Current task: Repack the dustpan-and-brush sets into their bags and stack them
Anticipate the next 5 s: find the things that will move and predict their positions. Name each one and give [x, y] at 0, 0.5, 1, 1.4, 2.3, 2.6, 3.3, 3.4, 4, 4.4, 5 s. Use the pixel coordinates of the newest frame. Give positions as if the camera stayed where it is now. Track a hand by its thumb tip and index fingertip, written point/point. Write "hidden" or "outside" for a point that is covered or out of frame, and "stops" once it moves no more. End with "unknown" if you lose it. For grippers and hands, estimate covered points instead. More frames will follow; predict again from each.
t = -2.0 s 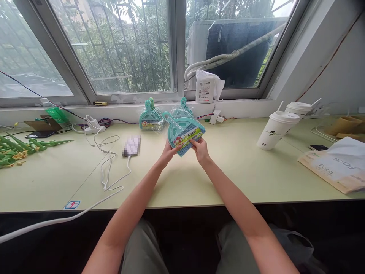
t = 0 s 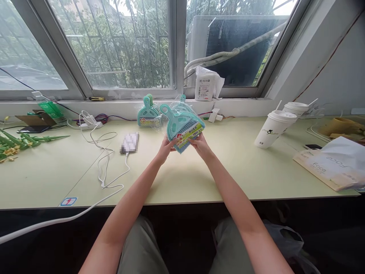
teal dustpan-and-brush set in clear bag: [183, 127] [186, 125] [174, 135] [162, 147] [184, 128] [183, 127] [170, 129] [166, 128] [178, 135] [182, 133] [178, 130]
left hand: [178, 139]/[176, 133] [186, 145]/[189, 141] [144, 129]/[161, 124] [150, 129]/[163, 120] [176, 137]/[175, 131] [176, 137]/[174, 131] [164, 136]/[160, 130] [160, 135]/[157, 130] [171, 143]/[171, 138] [174, 144]/[174, 136] [168, 139]/[164, 134]
right hand: [188, 139]/[193, 129] [190, 136]/[195, 129] [181, 142]/[182, 137] [173, 154]/[170, 147] [186, 138]/[187, 132] [185, 138]/[187, 133] [189, 139]/[186, 135] [191, 140]/[189, 131] [192, 136]/[189, 134] [192, 137]/[194, 134] [188, 141]/[191, 134]

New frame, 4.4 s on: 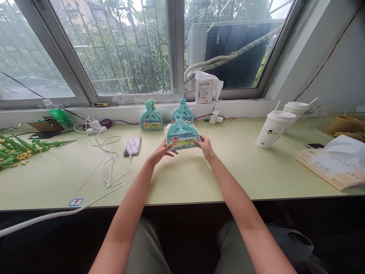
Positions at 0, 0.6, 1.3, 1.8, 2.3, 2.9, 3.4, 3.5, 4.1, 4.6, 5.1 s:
teal dustpan-and-brush set in clear bag: [183, 135] [179, 133] [156, 122] [150, 123] [149, 119] stops
pink dustpan: [183, 139] [183, 139] [183, 139] [183, 139] [183, 139] [182, 138] [182, 146] [183, 146] [169, 135] [164, 136] [177, 135]
pink brush with white bristles: hidden hidden [181, 136] [181, 136] [181, 136] [182, 136] [181, 145] [182, 145] [169, 135] [165, 135] [178, 135]
yellow-green label card: [180, 142] [180, 142] [180, 142] [180, 142] [180, 142] [182, 144] [185, 155] [188, 157] [181, 142] [208, 142] [212, 140]
clear plastic bag: [183, 137] [183, 137] [183, 137] [183, 137] [183, 137] [182, 138] [182, 146] [183, 146] [168, 134] [163, 135] [174, 132]
left hand: [175, 146]/[175, 139] [169, 141]/[165, 137] [144, 142]/[140, 139] [144, 146]/[147, 142] [147, 146]/[151, 142] [160, 145]/[162, 142] [172, 142]/[176, 144] [173, 145]/[176, 146] [164, 141]/[167, 137] [161, 141]/[161, 136] [177, 143]/[167, 131]
right hand: [193, 139]/[195, 136] [189, 143]/[192, 136] [169, 131]/[169, 128] [159, 128]/[160, 125] [157, 127]/[164, 117] [191, 139]/[194, 135] [193, 143]/[196, 138] [194, 140]/[197, 136] [184, 150]/[178, 143] [210, 142]/[207, 136] [190, 140]/[187, 144]

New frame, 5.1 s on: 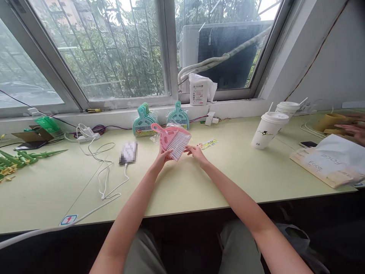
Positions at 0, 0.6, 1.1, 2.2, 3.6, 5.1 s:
pink dustpan: [174, 140] [181, 149] [190, 142] [180, 149] [190, 155] [181, 160]
pink brush with white bristles: [175, 141] [183, 148] [192, 143] [181, 150] [191, 157] [212, 157]
clear plastic bag: [171, 138] [174, 146] [147, 143] [147, 149] stops
left hand: [174, 150]/[163, 137] [167, 148]/[169, 150] [141, 150]/[139, 149] [172, 146]/[172, 145] [176, 148]/[180, 145] [169, 153]/[169, 156]
right hand: [187, 145]/[184, 149] [190, 145]/[191, 143] [201, 140]/[202, 138] [194, 144]/[196, 139] [183, 150]/[187, 149] [207, 151]/[209, 150]

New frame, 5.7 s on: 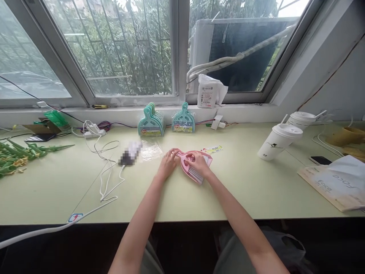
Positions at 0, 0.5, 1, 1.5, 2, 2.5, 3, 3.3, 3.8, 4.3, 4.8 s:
pink dustpan: [194, 165] [194, 162] [195, 163] [195, 165] [195, 162] [193, 163] [178, 151] [174, 151] [179, 152] [179, 150] [185, 146]
pink brush with white bristles: [194, 166] [194, 162] [195, 163] [195, 165] [195, 162] [193, 164] [179, 152] [175, 151] [179, 152] [180, 150] [186, 146]
yellow-green label card: [213, 150] [213, 150] [213, 150] [213, 150] [213, 150] [213, 150] [205, 150] [204, 145] [186, 156] [186, 155] [191, 152]
left hand: [173, 161]/[180, 151] [178, 158]/[178, 151] [176, 157]/[180, 159] [178, 160]/[180, 162] [177, 162]/[179, 162] [180, 154]/[176, 143] [174, 151]/[172, 145] [172, 153]/[168, 147] [180, 159]/[174, 147] [179, 157]/[173, 147] [181, 153]/[179, 145]
right hand: [186, 160]/[186, 157] [187, 160]/[188, 159] [187, 160]/[187, 160] [188, 163]/[189, 166] [189, 162]/[190, 166] [188, 158]/[189, 155] [205, 150]/[208, 144] [203, 147]/[201, 145] [181, 161]/[182, 151] [190, 153]/[198, 145] [191, 153]/[192, 150]

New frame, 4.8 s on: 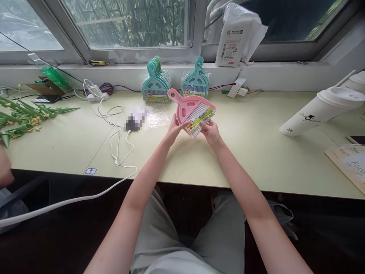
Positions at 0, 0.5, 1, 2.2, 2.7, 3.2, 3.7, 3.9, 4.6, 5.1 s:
pink dustpan: [193, 113] [192, 119] [195, 127] [196, 114] [195, 113] [197, 113] [195, 113] [187, 115] [189, 119] [191, 116]
pink brush with white bristles: [194, 113] [192, 118] [195, 126] [196, 114] [195, 113] [197, 113] [195, 113] [187, 114] [189, 119] [191, 116]
yellow-green label card: [199, 121] [199, 124] [203, 128] [201, 121] [200, 121] [202, 121] [200, 121] [191, 122] [190, 128] [190, 125]
clear plastic bag: [156, 118] [161, 120] [168, 115] [171, 99] [180, 102] [189, 107] [190, 109] [185, 115] [189, 119] [191, 116]
left hand: [188, 121]/[186, 112] [173, 128]/[177, 124] [175, 126]/[179, 124] [166, 111]/[163, 108] [184, 123]/[185, 111] [192, 126]/[195, 119] [192, 127]/[192, 118] [182, 124]/[181, 115] [184, 129]/[187, 121] [180, 125]/[170, 112]
right hand: [199, 122]/[201, 119] [199, 124]/[201, 120] [205, 128]/[205, 123] [202, 121]/[203, 119] [201, 121]/[203, 117] [201, 121]/[204, 118] [200, 121]/[202, 117] [206, 121]/[206, 119] [203, 123]/[206, 116] [202, 126]/[204, 119]

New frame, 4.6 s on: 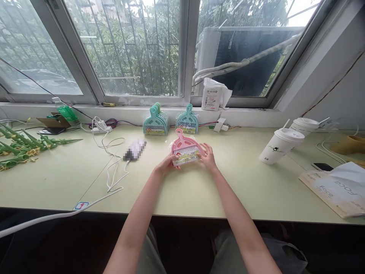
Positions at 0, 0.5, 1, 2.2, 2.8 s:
pink dustpan: [185, 149] [187, 146] [172, 142] [154, 127] [152, 128]
pink brush with white bristles: [185, 149] [187, 146] [172, 142] [154, 127] [152, 128]
yellow-green label card: [186, 158] [186, 155] [172, 150] [154, 134] [152, 135]
clear plastic bag: [185, 150] [187, 147] [172, 143] [154, 128] [152, 129]
left hand: [181, 158]/[183, 152] [178, 155]/[168, 143] [160, 148]/[152, 142] [160, 151]/[160, 146] [160, 151]/[162, 148]
right hand: [197, 153]/[199, 147] [196, 155]/[197, 150] [182, 151]/[184, 149] [162, 135]/[167, 132] [162, 134]/[167, 131]

